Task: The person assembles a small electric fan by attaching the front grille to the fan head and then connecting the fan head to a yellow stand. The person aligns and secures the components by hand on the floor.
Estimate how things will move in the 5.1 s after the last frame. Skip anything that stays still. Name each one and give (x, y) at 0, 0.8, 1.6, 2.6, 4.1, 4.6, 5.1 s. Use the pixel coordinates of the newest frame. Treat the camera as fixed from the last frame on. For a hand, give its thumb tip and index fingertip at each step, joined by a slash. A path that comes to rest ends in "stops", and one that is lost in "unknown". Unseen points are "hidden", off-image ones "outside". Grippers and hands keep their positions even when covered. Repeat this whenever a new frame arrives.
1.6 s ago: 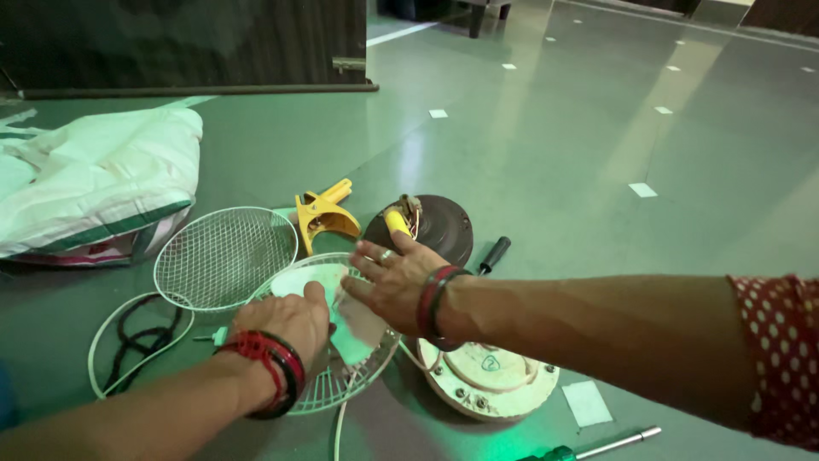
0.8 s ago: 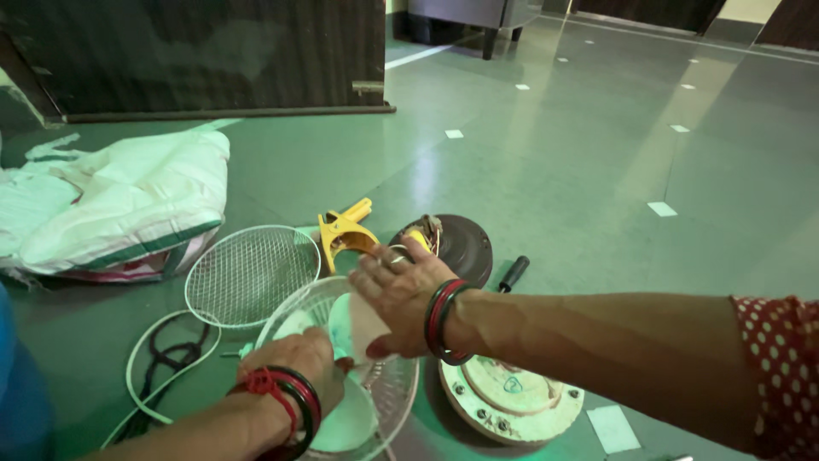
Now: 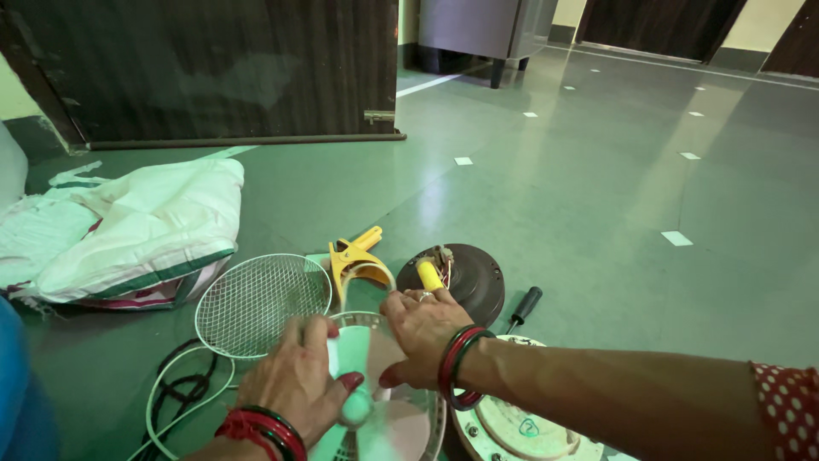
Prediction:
white fan head with blades and cord: (362, 400) (360, 410) (357, 416) (357, 418) (375, 394) (369, 404) (329, 380)
left hand: (358, 377)/(332, 321) (345, 349)/(330, 331) (334, 346)/(329, 340) (321, 348)/(323, 339) (304, 363)/(286, 348) (292, 343)/(273, 368) (245, 385)/(260, 361)
right hand: (383, 386)/(392, 315) (378, 362)/(398, 321) (362, 360)/(397, 327) (354, 353)/(386, 317) (425, 364)/(395, 349) (390, 360)/(356, 326) (313, 376)/(311, 352)

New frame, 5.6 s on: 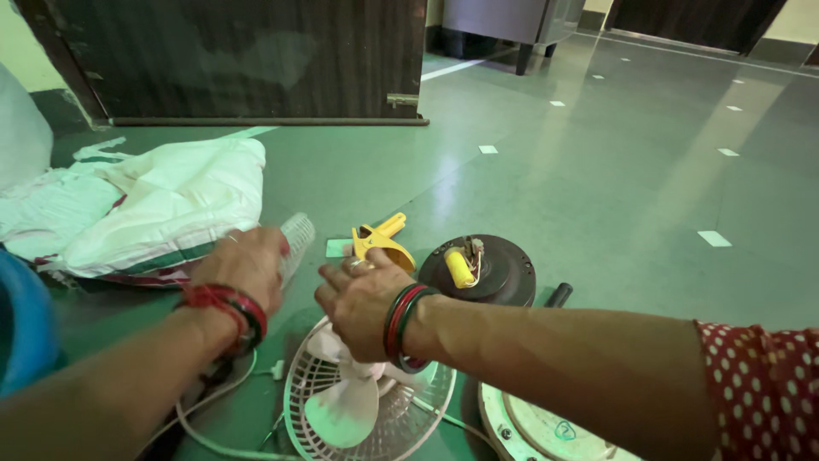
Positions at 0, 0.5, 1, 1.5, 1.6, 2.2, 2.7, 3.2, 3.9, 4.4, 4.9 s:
white fan head with blades and cord: (367, 384) (374, 368) (374, 368) (374, 368) (374, 368) (401, 373) (419, 360) (418, 355) (415, 364) (403, 368) (401, 365)
white mesh front grille: (289, 250) (279, 257) (333, 335) (376, 354) (378, 355) (396, 364) (414, 350) (413, 344) (411, 354) (399, 357) (396, 356)
left hand: (270, 272)/(276, 248) (212, 203)/(223, 187) (267, 292)/(266, 321) (320, 311)/(302, 340) (321, 314)/(304, 344) (353, 321)/(323, 341) (391, 313)/(335, 320) (395, 314)/(343, 308) (398, 325)/(345, 317) (371, 318)/(314, 311) (383, 335)/(316, 318)
right hand: (346, 335)/(327, 290) (330, 193)/(381, 193) (331, 293)/(376, 266) (374, 318)/(418, 298) (378, 320)/(425, 301) (407, 327)/(444, 306) (417, 319)/(451, 302) (402, 335)/(455, 285) (433, 279)/(461, 319) (426, 281)/(459, 300) (421, 318)/(451, 298)

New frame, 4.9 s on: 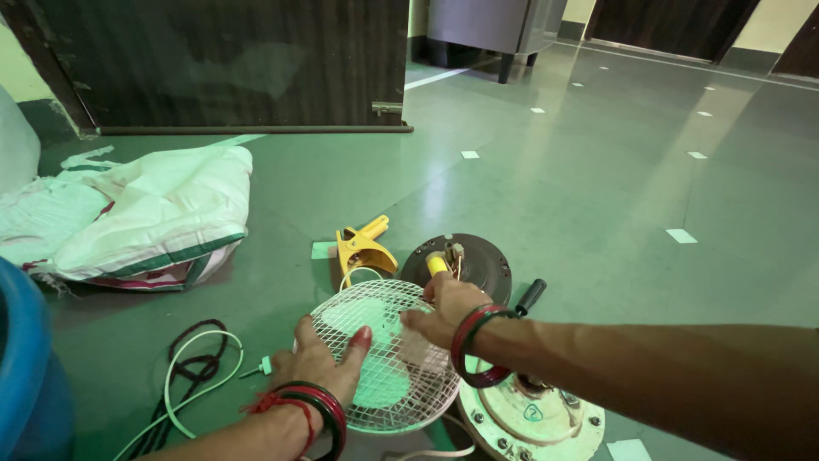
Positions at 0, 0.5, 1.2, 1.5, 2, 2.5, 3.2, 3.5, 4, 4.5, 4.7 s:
white fan head with blades and cord: (383, 359) (387, 367) (387, 372) (385, 374) (388, 378) (393, 379) (388, 375) (384, 370) (388, 373) stops
white mesh front grille: (380, 355) (385, 363) (386, 369) (384, 372) (387, 376) (393, 372) (386, 348) (385, 359) (388, 367) stops
left hand: (368, 334)/(302, 320) (350, 300)/(296, 330) (404, 373)/(328, 312) (393, 353)/(321, 321) (363, 335)/(303, 327) (360, 321)/(314, 314) (353, 286)/(345, 276) (358, 306)/(349, 295) (367, 336)/(343, 328) (382, 358)/(324, 312) (389, 357)/(325, 302)
right hand: (405, 318)/(434, 298) (404, 326)/(437, 303) (422, 313)/(445, 330) (406, 317)/(448, 334) (402, 326)/(436, 344) (413, 312)/(437, 336) (408, 285)/(446, 308) (397, 300)/(430, 319) (398, 309)/(437, 330) (400, 307)/(442, 328) (400, 311)/(439, 335)

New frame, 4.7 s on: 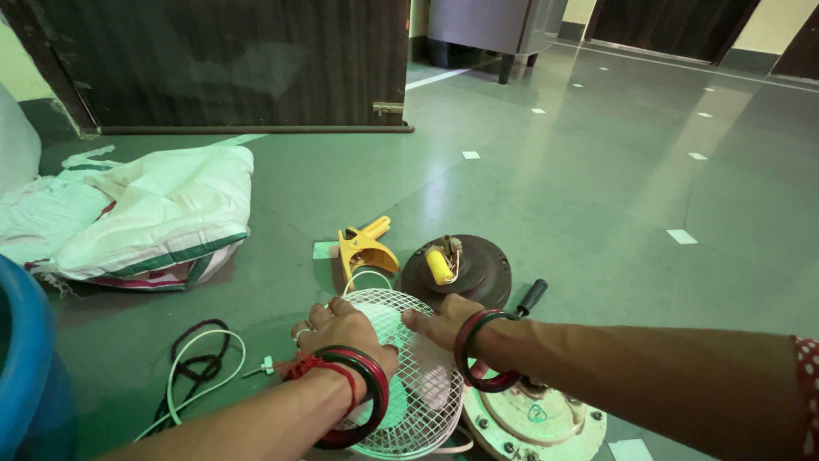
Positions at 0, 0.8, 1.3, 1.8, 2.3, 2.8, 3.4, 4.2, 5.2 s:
white fan head with blades and cord: (394, 376) (387, 380) (382, 405) (363, 404) (358, 400) (351, 394) (342, 387) (352, 380) (344, 415)
white mesh front grille: (392, 371) (384, 378) (377, 405) (360, 407) (354, 404) (347, 397) (340, 387) (349, 378) (342, 410)
left hand: (391, 356)/(327, 301) (394, 372)/(325, 312) (375, 370)/(329, 341) (360, 408)/(350, 366) (345, 411)/(338, 356) (352, 371)/(359, 341) (319, 323)/(290, 323) (354, 362)/(307, 301) (343, 370)/(313, 348)
right hand: (402, 310)/(441, 334) (399, 330)/(445, 320) (376, 409)/(371, 326) (375, 429)/(347, 348) (367, 413)/(354, 371) (366, 409)/(318, 345) (372, 367)/(378, 323) (353, 405)/(408, 335) (371, 340)/(420, 355)

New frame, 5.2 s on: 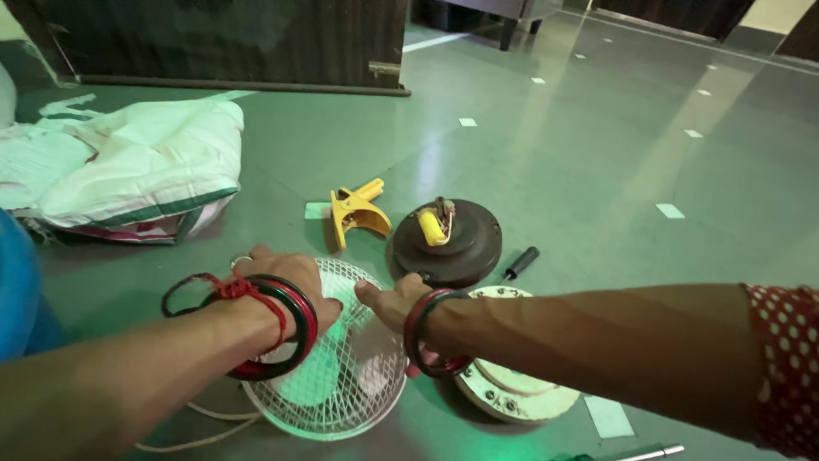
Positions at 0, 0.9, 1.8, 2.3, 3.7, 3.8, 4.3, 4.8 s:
white fan head with blades and cord: (329, 353) (333, 324) (318, 334) (318, 334) (325, 351) (329, 351) (300, 328) (281, 351)
white mesh front grille: (328, 348) (359, 324) (318, 337) (315, 340) (325, 347) (328, 348) (298, 320) (281, 347)
left hand: (329, 310)/(299, 291) (324, 312)/(283, 291) (284, 343)/(237, 332) (279, 352)/(219, 304) (299, 329)/(231, 340) (301, 319)/(249, 343) (255, 315)/(235, 343) (289, 316)/(232, 317)
right hand: (357, 283)/(405, 301) (397, 276)/(425, 268) (359, 273)/(383, 264) (353, 276)/(375, 269) (375, 308)/(415, 342) (376, 310)/(410, 351) (352, 284)/(388, 279) (312, 304)/(352, 315)

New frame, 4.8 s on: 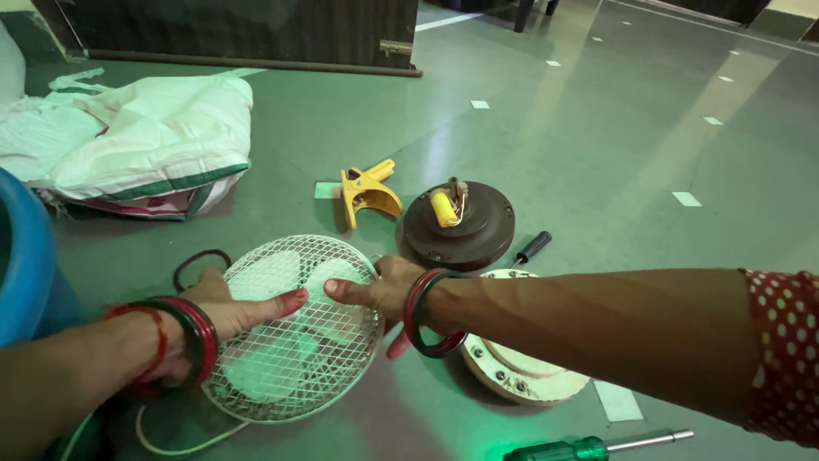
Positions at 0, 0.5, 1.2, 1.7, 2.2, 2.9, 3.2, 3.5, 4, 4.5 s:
white fan head with blades and cord: (294, 330) (286, 328) (293, 312) (291, 310) (321, 315) (311, 279) (299, 274) (309, 289) (310, 268) (301, 286)
white mesh front grille: (293, 327) (284, 326) (290, 311) (289, 310) (321, 316) (300, 290) (287, 285) (305, 294) (305, 284) (296, 292)
left hand: (302, 296)/(244, 297) (291, 295)/(232, 304) (327, 391)/(274, 239) (334, 342)/(232, 246) (314, 316)/(243, 305) (290, 327)/(258, 222) (304, 315)/(286, 214) (284, 308)/(308, 216) (276, 327)/(278, 226) (270, 292)/(269, 242)
right hand: (325, 284)/(363, 297) (330, 291)/(344, 294) (328, 293)/(349, 285) (344, 290)/(354, 278) (390, 316)/(393, 294) (335, 305)/(320, 227) (330, 318)/(316, 238) (332, 329)/(320, 237) (355, 306)/(346, 228) (326, 309)/(314, 224)

